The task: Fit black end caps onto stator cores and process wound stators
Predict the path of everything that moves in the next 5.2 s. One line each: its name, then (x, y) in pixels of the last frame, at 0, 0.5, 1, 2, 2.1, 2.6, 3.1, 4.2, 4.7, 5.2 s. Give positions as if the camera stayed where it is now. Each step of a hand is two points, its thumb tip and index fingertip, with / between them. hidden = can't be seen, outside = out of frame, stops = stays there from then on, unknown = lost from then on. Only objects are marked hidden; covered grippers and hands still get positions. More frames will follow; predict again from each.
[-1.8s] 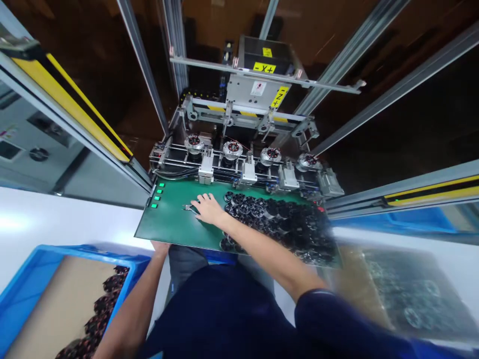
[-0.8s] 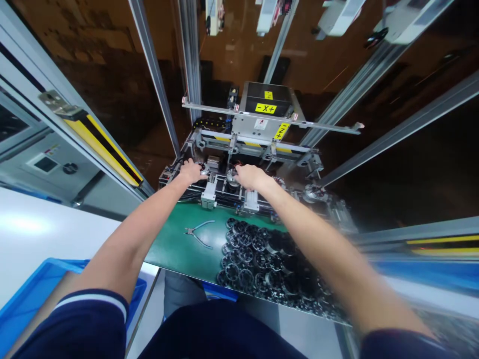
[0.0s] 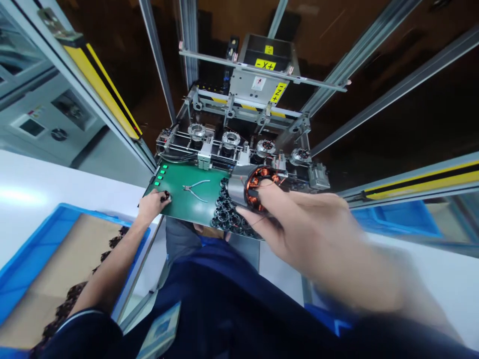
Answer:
copper-wound stator: (254, 187) (257, 221) (260, 208) (248, 222) (249, 220) (240, 229) (224, 222) (210, 225) (203, 231) (199, 232)
left hand: (170, 198)/(167, 199) (238, 240)/(243, 209) unknown
right hand: (249, 200)/(250, 203) (244, 236)/(249, 228) (245, 228)/(247, 218) (246, 238)/(230, 224) (250, 239)/(233, 228) unknown

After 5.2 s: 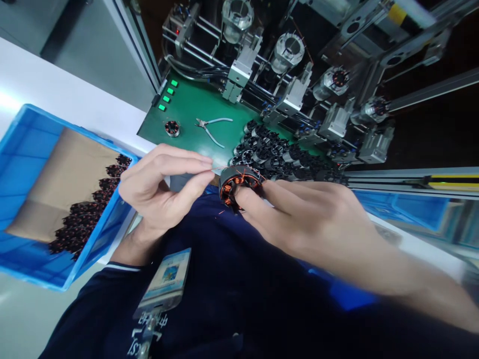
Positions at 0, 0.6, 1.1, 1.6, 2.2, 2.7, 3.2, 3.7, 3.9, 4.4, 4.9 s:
copper-wound stator: (172, 128) (172, 128) (173, 129) (146, 131) hidden hidden hidden (145, 128) stops
copper-wound stator: (240, 186) (221, 174) (190, 140) (163, 136) hidden hidden hidden (167, 135) stops
copper-wound stator: (338, 78) (338, 78) (338, 78) (338, 78) (338, 78) (351, 74) (292, 80) (217, 86) (164, 100) (174, 117) (150, 118)
copper-wound stator: (378, 107) (378, 107) (378, 107) (378, 107) (378, 107) (391, 107) (370, 107) (389, 105) (439, 88) (221, 157) (167, 141)
left hand: (216, 170)/(210, 166) (162, 142)/(153, 138) (173, 139)/(171, 130) (138, 136)/(145, 130) (168, 114)/(169, 106) (340, 88)/(353, 62) unknown
right hand: (246, 195)/(258, 209) (223, 180)/(228, 181) (193, 147)/(190, 141) (169, 150)/(162, 139) (222, 166)/(211, 151) (392, 119)/(398, 104) (351, 123)/(355, 121) (387, 116)/(384, 116) (418, 97)/(409, 106) (223, 165)/(222, 169) (169, 155)/(169, 144)

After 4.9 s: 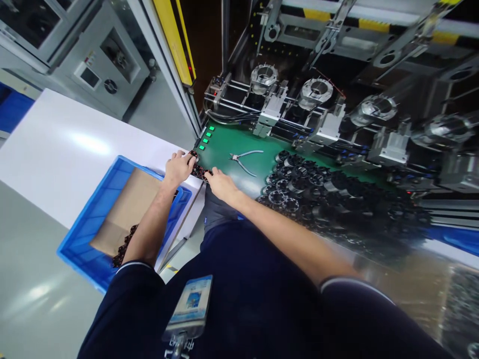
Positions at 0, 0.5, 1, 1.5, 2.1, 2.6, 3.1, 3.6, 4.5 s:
black-capped stator core: hidden hidden hidden hidden (407, 226) (293, 91) (303, 88) (393, 141) (385, 161)
black-capped stator core: hidden hidden hidden hidden (437, 242) (414, 127) (385, 125) outside outside
left hand: (193, 156)/(192, 157) (227, 171)/(223, 167) (249, 164)/(242, 160) (325, 188)/(320, 175) (400, 240)/(394, 234) (309, 103)/(295, 81) (321, 86)/(296, 77) outside/(382, 115) (421, 170)/(380, 141)
right hand: (206, 186)/(206, 177) (257, 238)/(250, 232) (332, 256)/(320, 243) (415, 247)/(421, 239) (422, 242)/(422, 244) (374, 134)/(401, 113) (385, 117)/(383, 107) unknown

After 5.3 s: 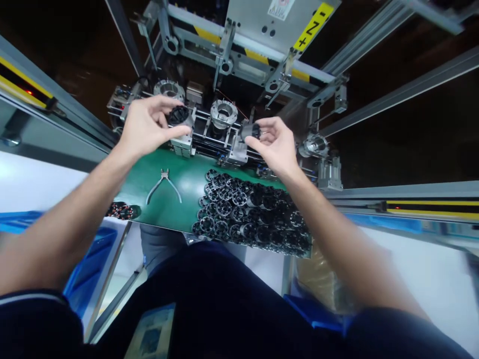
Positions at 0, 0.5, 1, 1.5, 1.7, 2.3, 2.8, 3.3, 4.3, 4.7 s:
black-capped stator core: (180, 117) (173, 214) (153, 204) (137, 201) (159, 123) (176, 88) (167, 90) stops
black-capped stator core: (251, 133) (230, 105) (228, 107) (223, 109) stops
black-capped stator core: hidden hidden hidden hidden hidden hidden hidden (225, 211) (252, 144) (252, 140)
black-capped stator core: hidden hidden hidden hidden hidden hidden hidden hidden (331, 176) (313, 165)
left hand: (193, 134)/(181, 109) (180, 218)/(178, 202) (152, 207)/(149, 202) (128, 203)/(152, 196) (172, 198)/(172, 193) (184, 201)/(183, 204) (180, 200)/(180, 203) (239, 208)/(236, 204) (264, 155)/(254, 133) (258, 146)/(246, 132)
right hand: (243, 139)/(252, 124) (225, 113)/(228, 92) (222, 121)/(224, 102) (127, 222)/(111, 194) (150, 136)/(145, 112) (170, 97)/(170, 79) (170, 121)/(165, 75) (310, 219)/(318, 198) (317, 182)/(331, 163) (307, 170)/(313, 157)

